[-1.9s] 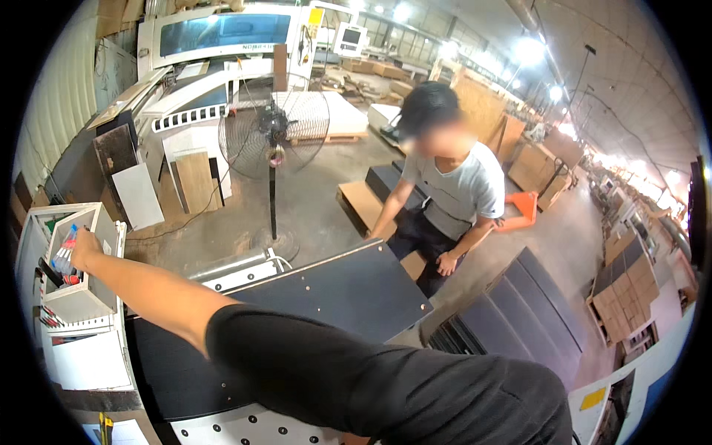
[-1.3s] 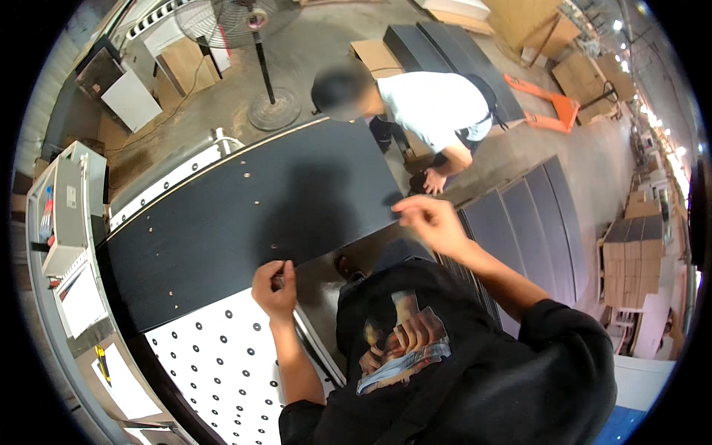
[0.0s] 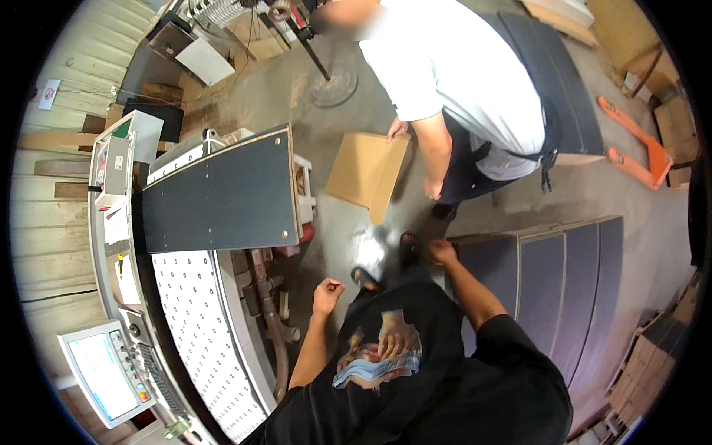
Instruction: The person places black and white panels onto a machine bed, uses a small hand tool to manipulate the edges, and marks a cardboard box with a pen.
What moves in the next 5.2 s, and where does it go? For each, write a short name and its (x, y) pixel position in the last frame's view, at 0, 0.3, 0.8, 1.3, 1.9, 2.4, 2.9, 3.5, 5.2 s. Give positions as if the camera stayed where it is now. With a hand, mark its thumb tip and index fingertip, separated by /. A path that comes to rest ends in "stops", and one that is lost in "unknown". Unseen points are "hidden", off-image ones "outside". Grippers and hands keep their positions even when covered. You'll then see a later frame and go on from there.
brown cardboard box: (367, 175) (387, 172) (417, 224) (484, 327) (484, 327) (484, 327) (484, 327) (474, 339) (280, 369)
left hand: (342, 286)/(337, 288) (345, 270)/(340, 272) (344, 341)/(343, 344) (336, 295)/(333, 298) (342, 352)/(342, 350) (364, 334)/(361, 335) stops
right hand: (426, 245)/(425, 246) (391, 211)/(387, 211) (440, 250)/(450, 245) (442, 321)/(440, 321) (468, 314)/(458, 311) (458, 328)/(454, 328) (463, 326)/(459, 325) (498, 282)/(487, 287) (467, 376)/(456, 354)

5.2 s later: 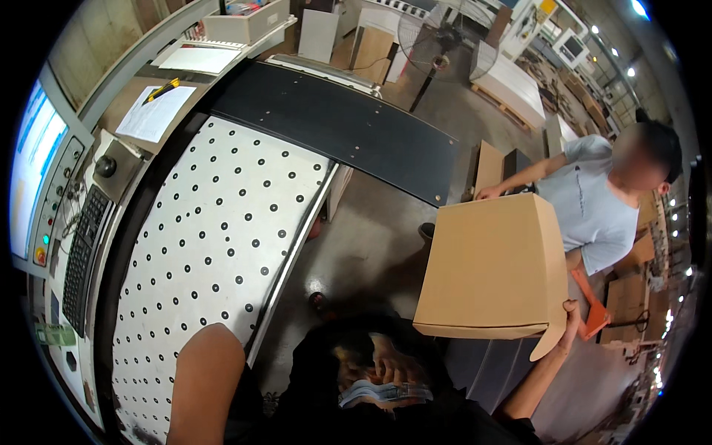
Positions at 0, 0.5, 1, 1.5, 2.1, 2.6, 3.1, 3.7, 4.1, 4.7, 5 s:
brown cardboard box: (493, 267) (419, 143) (270, 88) outside (185, 73) (166, 71) (161, 82) (174, 96) (180, 102) stops
black pen: hidden hidden hidden hidden hidden hidden outside (201, 83) (219, 85) stops
right hand: (566, 302)/(558, 291) (551, 179)/(549, 188) (377, 82)/(349, 80) (314, 67)/(305, 80) (257, 17)/(256, 13) (264, 15)/(260, 12) outside (204, 74)/(187, 93) (192, 109)/(196, 101) stops

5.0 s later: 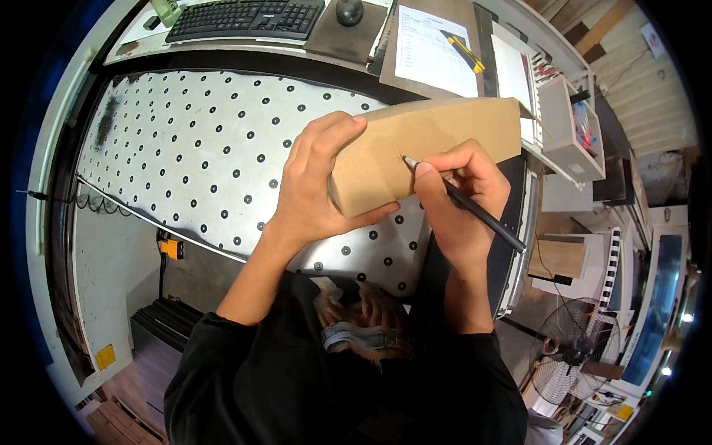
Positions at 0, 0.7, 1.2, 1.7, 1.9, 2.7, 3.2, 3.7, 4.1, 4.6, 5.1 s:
brown cardboard box: (424, 151) (423, 151) (422, 152) (419, 153) (419, 153) (416, 166) (512, 300) (504, 297) (344, 299) stops
black pen: (464, 204) (462, 213) (477, 188) (476, 194) (479, 193) (487, 295) (345, 371) (353, 393) (383, 398) hidden hidden
left hand: (392, 207)/(364, 124) (389, 204)/(363, 119) (389, 204)/(361, 118) (388, 203)/(360, 118) (389, 201)/(359, 115) (398, 242)/(389, 155) (452, 412)/(492, 423) (444, 422)/(475, 433) (395, 422)/(427, 424) (546, 235)/(540, 234) (562, 114)/(562, 107)
right hand: (421, 168)/(432, 172) (421, 178)/(431, 180) (436, 151)/(444, 155) (434, 155)/(445, 160) (435, 153)/(447, 160) (498, 279)/(474, 291) (343, 367)/(326, 362) (347, 390)/(336, 387) (368, 391)/(365, 385) (436, 396)/(446, 396) (398, 388)/(400, 387)

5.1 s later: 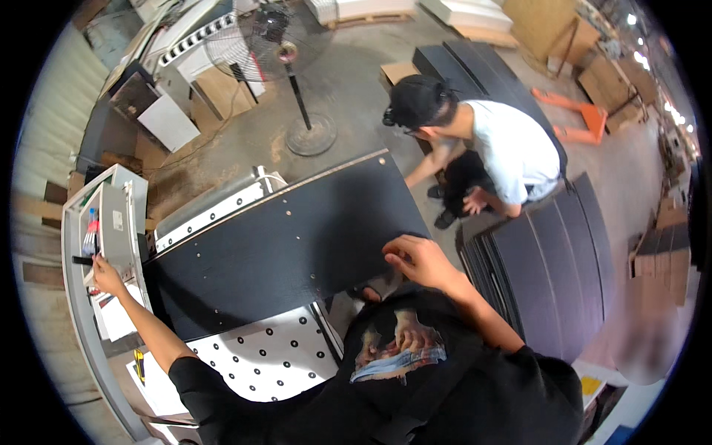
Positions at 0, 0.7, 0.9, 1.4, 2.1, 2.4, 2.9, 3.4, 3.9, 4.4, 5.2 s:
left hand: (99, 252)/(96, 251) (92, 245)/(89, 241) (97, 243)/(95, 247) (166, 307)/(144, 299) outside unknown
right hand: (393, 259)/(393, 252) (436, 279)/(436, 277) (437, 282)/(437, 279) (390, 268)/(389, 265) (392, 429)/(389, 429) (356, 443)/(344, 444) (355, 442)/(345, 442) (340, 443)/(337, 444) outside outside outside

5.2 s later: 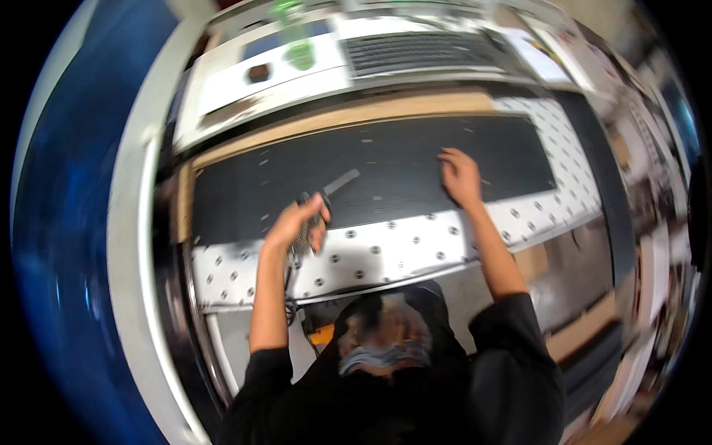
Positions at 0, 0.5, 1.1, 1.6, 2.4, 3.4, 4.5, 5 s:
black air blow gun with coiled hose: (315, 206) hidden hidden (148, 341) stops
black panel with drilled holes: (373, 172) (439, 166) (479, 235) (503, 267) (597, 246) (598, 185) hidden hidden
left hand: (314, 197)/(319, 218) (123, 277)/(122, 280) (178, 325)/(159, 339) (385, 300)/(385, 291) (592, 250)/(587, 254) (418, 356)/(417, 359) (435, 375)/(437, 372) (444, 381)/(445, 374)
right hand: (449, 163)/(444, 157) (525, 164)/(545, 160) (545, 261)/(558, 258) (578, 284)/(572, 286) (608, 351)/(602, 354) (629, 259)/(629, 268) (342, 179)/(329, 164) (331, 398)/(322, 399)

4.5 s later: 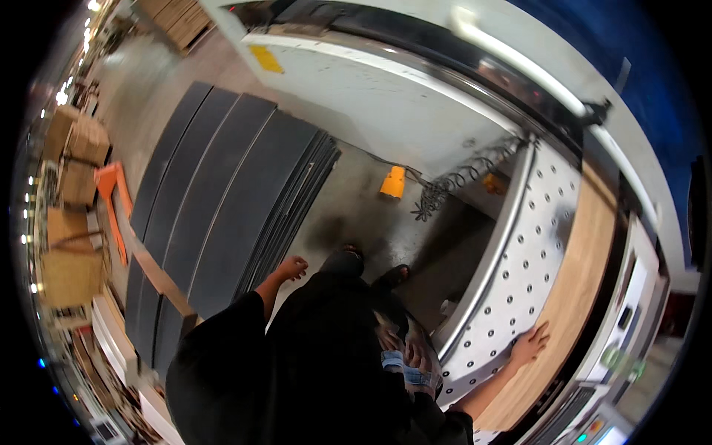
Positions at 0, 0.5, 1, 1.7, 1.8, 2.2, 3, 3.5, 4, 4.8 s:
plain black panel: (254, 206) (254, 206) (252, 193) (268, 219) (267, 217) (312, 225) (469, 379) (553, 332) (565, 335) (572, 333)
left hand: (307, 264)/(306, 265) (287, 259)/(292, 264) (251, 271)/(270, 273) (237, 302)/(252, 303) (233, 289)/(247, 291) (236, 240)/(249, 248) (437, 348)/(427, 342) (551, 254)/(550, 228) (560, 260)/(568, 217) (562, 242)/(574, 196)
right hand: (534, 329)/(547, 325) (379, 177)/(382, 165) (306, 142)/(313, 121) (320, 149)/(330, 159) (319, 144)/(330, 155) (449, 253)/(449, 260) outside outside (451, 424)/(461, 430) (468, 415)/(474, 426)

